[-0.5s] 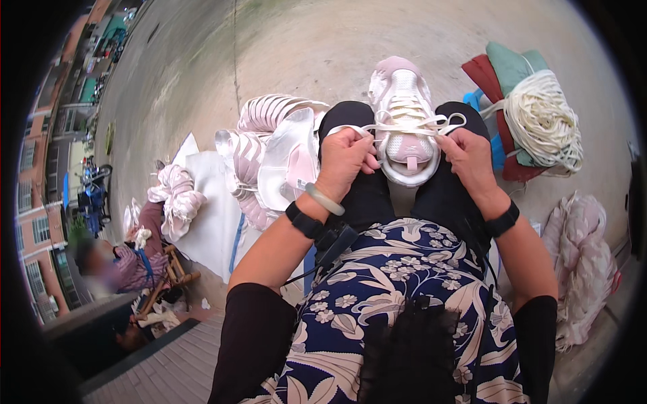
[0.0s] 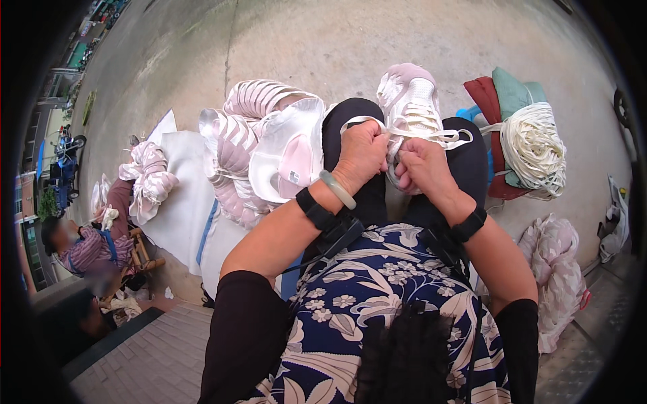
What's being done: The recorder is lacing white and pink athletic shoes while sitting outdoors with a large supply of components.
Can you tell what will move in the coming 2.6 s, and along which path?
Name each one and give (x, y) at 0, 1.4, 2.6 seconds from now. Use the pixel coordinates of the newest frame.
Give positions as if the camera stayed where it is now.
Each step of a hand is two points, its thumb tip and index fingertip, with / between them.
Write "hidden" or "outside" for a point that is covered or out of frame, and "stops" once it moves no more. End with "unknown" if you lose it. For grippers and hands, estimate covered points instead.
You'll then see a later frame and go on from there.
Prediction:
left hand: (388, 134)/(386, 145) (395, 145)/(394, 160) (360, 194)/(356, 200)
right hand: (402, 154)/(397, 159) (466, 181)/(464, 187) (446, 147)/(444, 153)

